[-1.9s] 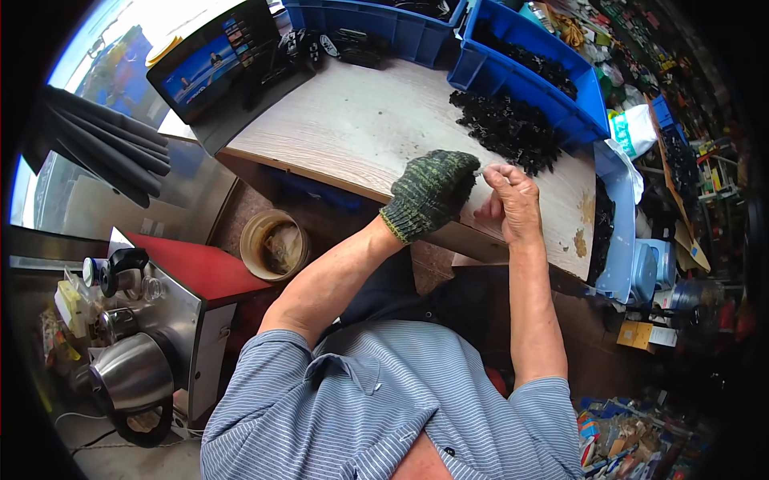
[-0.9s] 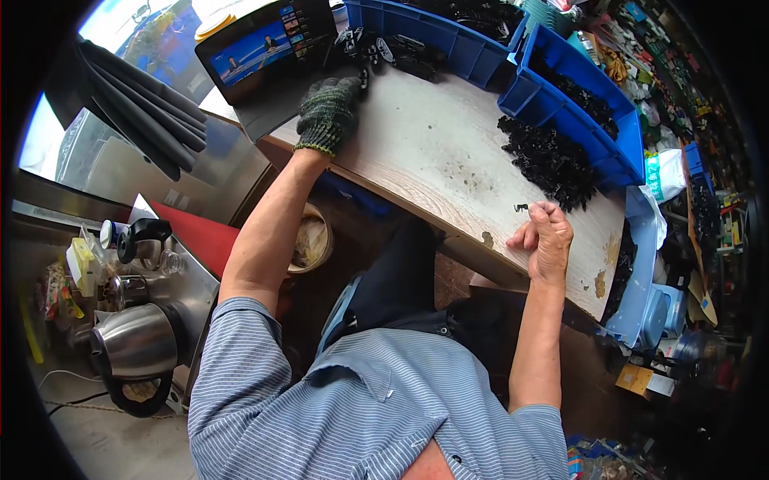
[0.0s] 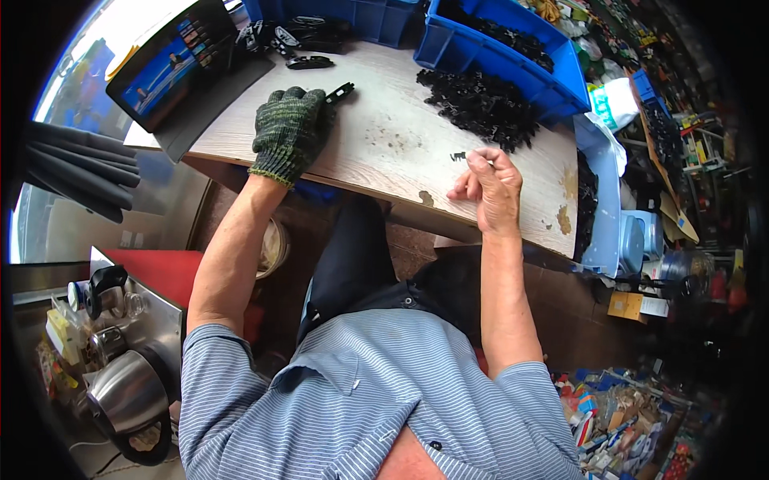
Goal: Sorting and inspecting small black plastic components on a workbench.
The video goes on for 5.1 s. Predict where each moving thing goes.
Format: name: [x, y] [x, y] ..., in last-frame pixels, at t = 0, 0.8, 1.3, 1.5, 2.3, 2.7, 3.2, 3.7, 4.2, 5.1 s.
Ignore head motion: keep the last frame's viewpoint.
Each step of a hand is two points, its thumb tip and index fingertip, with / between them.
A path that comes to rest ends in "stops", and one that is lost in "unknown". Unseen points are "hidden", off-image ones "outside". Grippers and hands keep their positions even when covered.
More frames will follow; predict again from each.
black oval plastic housing: [338, 94] [393, 116] [470, 164] [481, 169] [475, 163] [457, 159] [477, 159] hidden hidden hidden
small black plastic clip: hidden hidden hidden hidden hidden hidden hidden [442, 109] [459, 127] [455, 131]
left hand: [329, 109]/[320, 103] [384, 122]/[385, 110] [459, 177]/[458, 157] [473, 172]/[469, 156] [470, 153]/[461, 159] [456, 152]/[451, 152] [436, 123]/[433, 113] [431, 108]/[432, 104] [449, 120]/[452, 121] [454, 131]/[452, 124]
right hand: [472, 155]/[471, 157] [479, 155]/[477, 157] [496, 159]/[492, 155] [492, 160]/[493, 156] [486, 154]/[486, 149] [467, 150]/[469, 172] [501, 157]/[496, 186] [559, 166]/[549, 175] [467, 130]/[464, 129] [464, 135]/[461, 133]

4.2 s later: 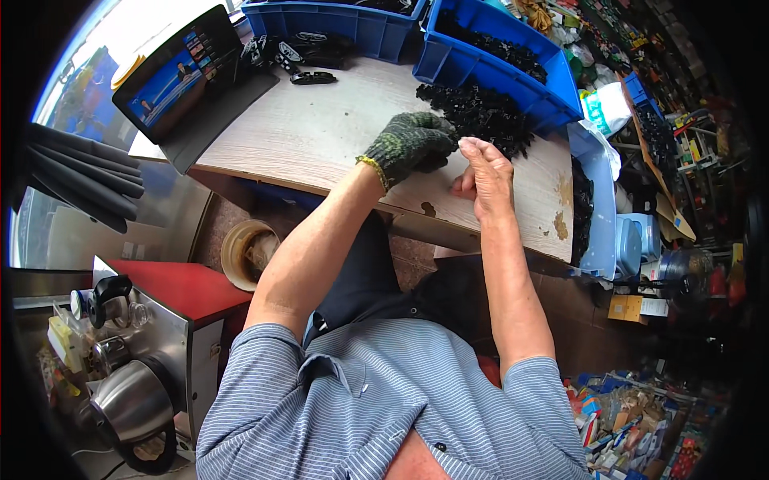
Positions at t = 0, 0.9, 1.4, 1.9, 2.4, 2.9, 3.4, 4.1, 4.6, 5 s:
small black plastic clip: [457, 140] [453, 144] [456, 156] [467, 155] hidden hidden hidden hidden hidden hidden
black oval plastic housing: [314, 78] [314, 78] [320, 78] [382, 113] [458, 169] [457, 170] [445, 159] [520, 166] hidden hidden
small black plastic clip: hidden hidden [437, 143] [437, 143] [437, 143] [437, 143] [437, 143] [437, 143] [447, 133] [459, 171]
left hand: [448, 134]/[450, 135] [452, 145]/[450, 137] [318, 79]/[318, 65] [378, 126]/[375, 113] [461, 179]/[460, 164] [459, 173]/[455, 171] [445, 158]/[444, 157] [428, 143]/[432, 124] [431, 142]/[443, 131] [453, 168]/[452, 162]
right hand: [465, 143]/[462, 142] [462, 148]/[459, 146] [467, 153]/[468, 156] [481, 154]/[478, 155] [474, 162]/[475, 159] [468, 163]/[468, 161] [456, 152]/[457, 163] [541, 164]/[531, 188] [516, 166]/[515, 168] [470, 163]/[467, 165]

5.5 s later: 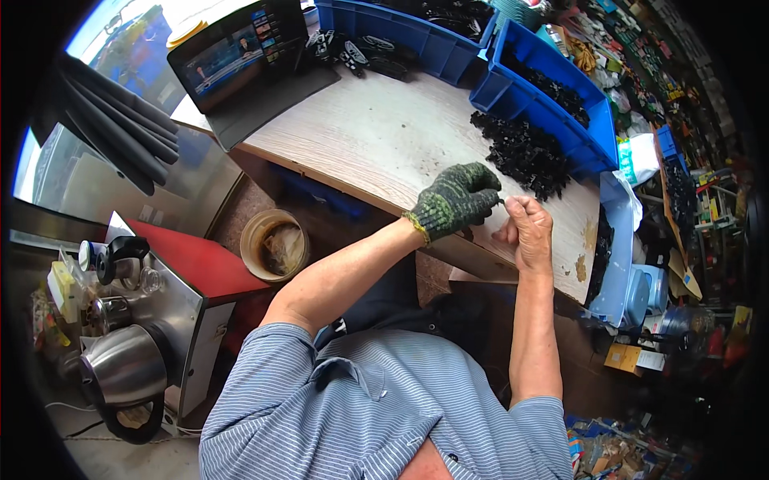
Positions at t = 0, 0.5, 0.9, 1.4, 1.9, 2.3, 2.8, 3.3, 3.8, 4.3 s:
black oval plastic housing: hidden hidden hidden [361, 99] [361, 99] [406, 106] [419, 134] [474, 186] [497, 202] [502, 210]
left hand: [495, 197]/[495, 189] [337, 56]/[312, 38] [346, 66]/[342, 57] [324, 69]/[304, 55] [361, 95]/[368, 79] [397, 121]/[414, 105] [423, 139]/[411, 129] [467, 195]/[473, 176] [494, 210]/[496, 198] [503, 214]/[503, 206]

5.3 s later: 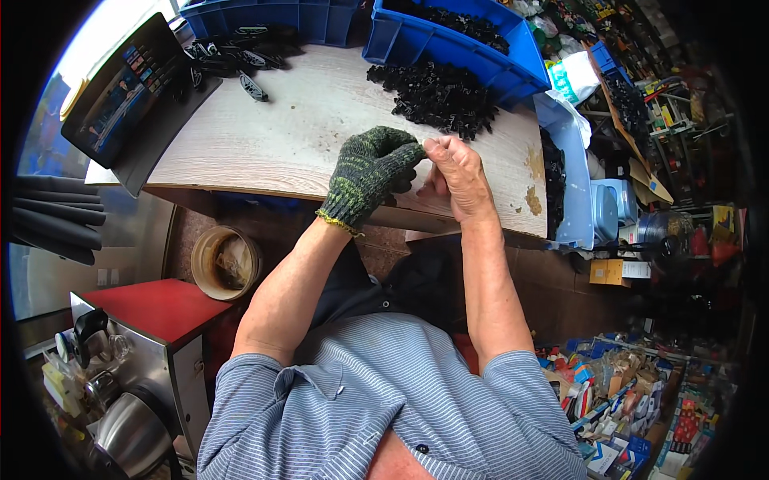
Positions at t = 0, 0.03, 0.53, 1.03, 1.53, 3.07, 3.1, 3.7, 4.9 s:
right hand: [430, 140]/[430, 148] [429, 139]/[429, 150] [428, 141]/[426, 158] [448, 137]/[439, 160] [433, 139]/[426, 157] [429, 158]/[430, 150] [429, 158]/[429, 150] [428, 149]/[435, 174] [471, 136]/[475, 142]

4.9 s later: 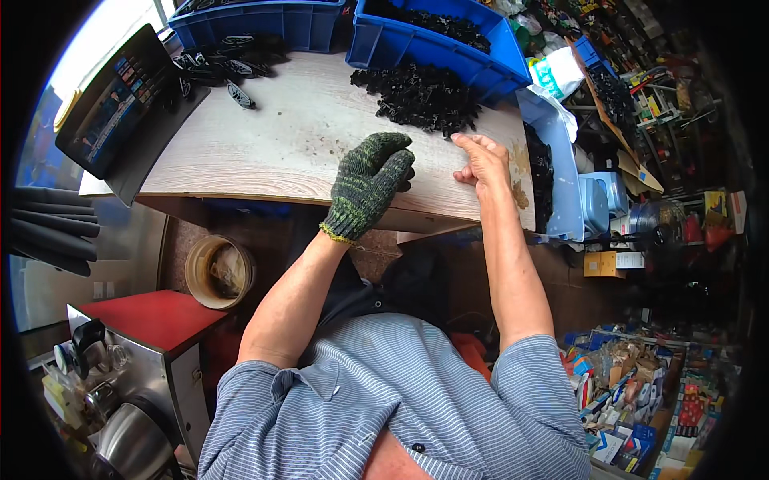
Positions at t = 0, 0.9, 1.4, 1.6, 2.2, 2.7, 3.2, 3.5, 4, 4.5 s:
black oval plastic housing: [240, 95] [240, 95] [240, 95] [240, 95] [240, 95] [293, 121] [307, 109] [337, 136] [413, 157] [408, 159]
small black plastic clip: [448, 137] [448, 142] [438, 151] [431, 145] [439, 151] [440, 151] [439, 150] [440, 148] hidden hidden
left hand: [408, 155]/[407, 144] [423, 160]/[426, 132] [427, 141]/[428, 136] [424, 136]/[422, 133] [309, 122]/[317, 97] [289, 117]/[290, 95] [316, 110]/[292, 118] [336, 140]/[327, 132] [410, 170]/[407, 154] [414, 161]/[410, 156]
right hand: [455, 134]/[460, 140] [456, 143]/[456, 150] [450, 148]/[442, 156] [445, 148]/[439, 148] [452, 151]/[451, 154] [452, 150]/[452, 153] [453, 151]/[453, 154] [451, 149]/[451, 150] [436, 153]/[433, 148] [420, 157]/[421, 151]

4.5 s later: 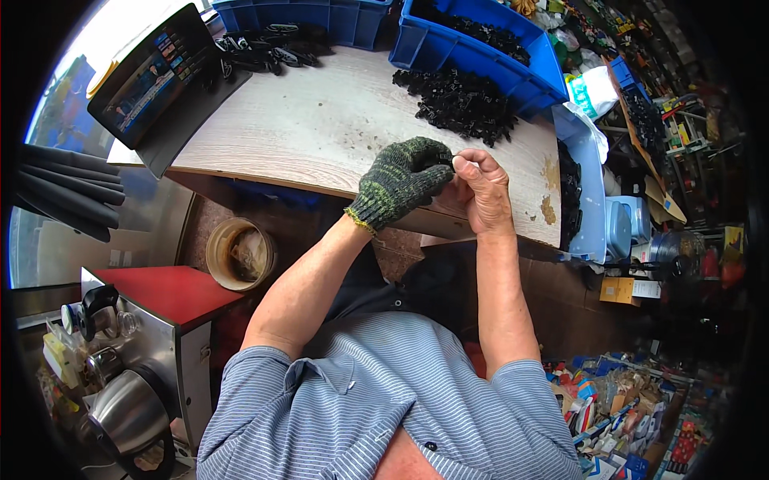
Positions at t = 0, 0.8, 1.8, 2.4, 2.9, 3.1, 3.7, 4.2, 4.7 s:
small black plastic clip: hidden hidden [506, 135] [513, 150] [467, 162] [455, 161] stops
left hand: [452, 166]/[448, 161] [448, 163]/[447, 161] [439, 171]/[440, 153] [446, 168]/[446, 154] [465, 156]/[461, 159] [453, 159]/[454, 161] [443, 158]/[447, 154] [292, 77]/[289, 63] [334, 99]/[341, 80]
right hand: [458, 163]/[459, 157] [462, 162]/[466, 186] [507, 137]/[511, 134] [511, 152]/[515, 159] [458, 166]/[463, 164] [453, 169]/[460, 164] [457, 162]/[459, 161] [463, 162]/[464, 163] [465, 162]/[467, 163]

